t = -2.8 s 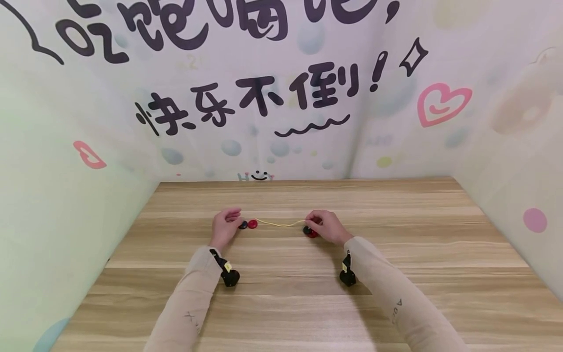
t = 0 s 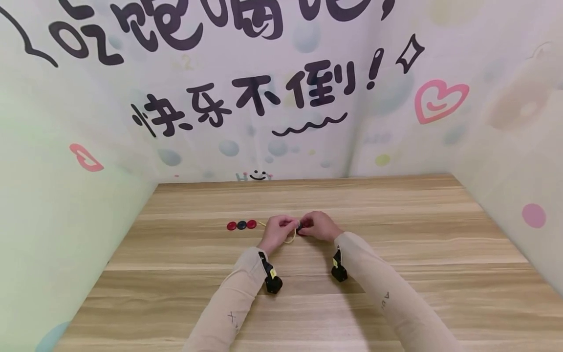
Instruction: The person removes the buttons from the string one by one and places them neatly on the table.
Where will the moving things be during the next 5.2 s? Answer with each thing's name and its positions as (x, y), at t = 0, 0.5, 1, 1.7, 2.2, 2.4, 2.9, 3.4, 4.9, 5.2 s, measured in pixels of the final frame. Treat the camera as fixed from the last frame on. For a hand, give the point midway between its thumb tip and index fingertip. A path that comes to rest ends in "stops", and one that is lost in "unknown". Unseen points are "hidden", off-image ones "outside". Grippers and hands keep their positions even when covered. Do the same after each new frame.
yellow string: (293, 240) (290, 240) (288, 239) (288, 240) (290, 241) (291, 242) (292, 244) (292, 244) (281, 220) (279, 220)
black button: (300, 230) (299, 230) (298, 225) (297, 226) (297, 223) (296, 221) (297, 222) (295, 221) (243, 217) (235, 219)
left hand: (297, 222) (293, 221) (289, 222) (290, 221) (291, 222) (293, 221) (296, 221) (295, 222) (245, 218) (237, 219)
right hand: (298, 229) (300, 229) (302, 227) (298, 225) (298, 223) (297, 222) (297, 223) (297, 223) (312, 222) (316, 223)

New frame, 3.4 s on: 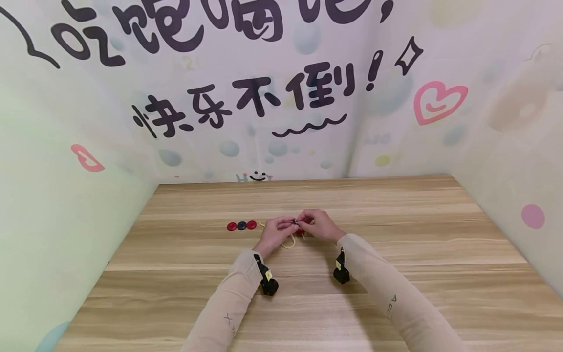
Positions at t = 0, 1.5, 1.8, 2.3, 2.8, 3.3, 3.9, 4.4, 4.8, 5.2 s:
yellow string: (292, 244) (281, 221) (279, 221) (286, 229) (286, 229) (287, 229) (287, 229) (294, 232) (307, 223) (306, 222)
black button: (295, 222) (243, 218) (235, 219) (225, 221) (219, 226) stops
left hand: (295, 222) (245, 218) (237, 219) (226, 221) (220, 226) (221, 226) (232, 219) (282, 218) (306, 221) (306, 222)
right hand: (297, 224) (312, 223) (316, 223) (318, 224) (319, 223) (320, 223) (317, 223) (314, 221) stops

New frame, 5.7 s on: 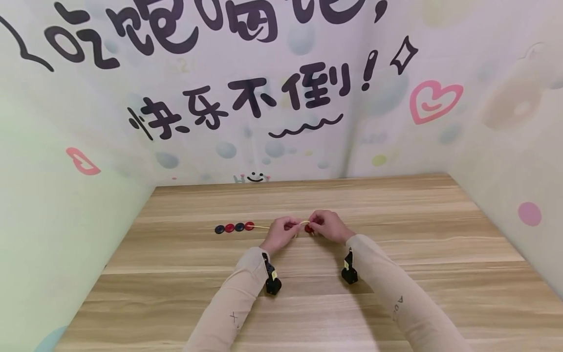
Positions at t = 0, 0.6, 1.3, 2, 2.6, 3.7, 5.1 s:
yellow string: (301, 223) (302, 224) (267, 228) (265, 227) (301, 227) (299, 230) (292, 234)

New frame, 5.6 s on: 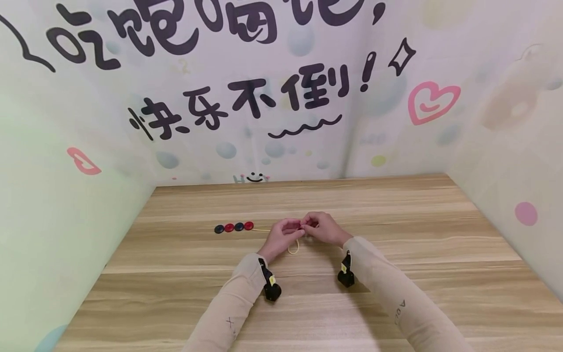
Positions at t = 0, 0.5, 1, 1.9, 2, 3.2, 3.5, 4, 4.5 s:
yellow string: (295, 250) (293, 236) (290, 222) (281, 221) (281, 222) (294, 232) (293, 232) (297, 233) (298, 233)
red button: (301, 225) (292, 224) (272, 218) (233, 215) (231, 216) (210, 229) stops
left hand: (301, 226) (294, 224) (274, 218) (238, 213) (236, 214) (213, 228) stops
right hand: (302, 227) (305, 226) (312, 227) (324, 229) (326, 229) (349, 228) stops

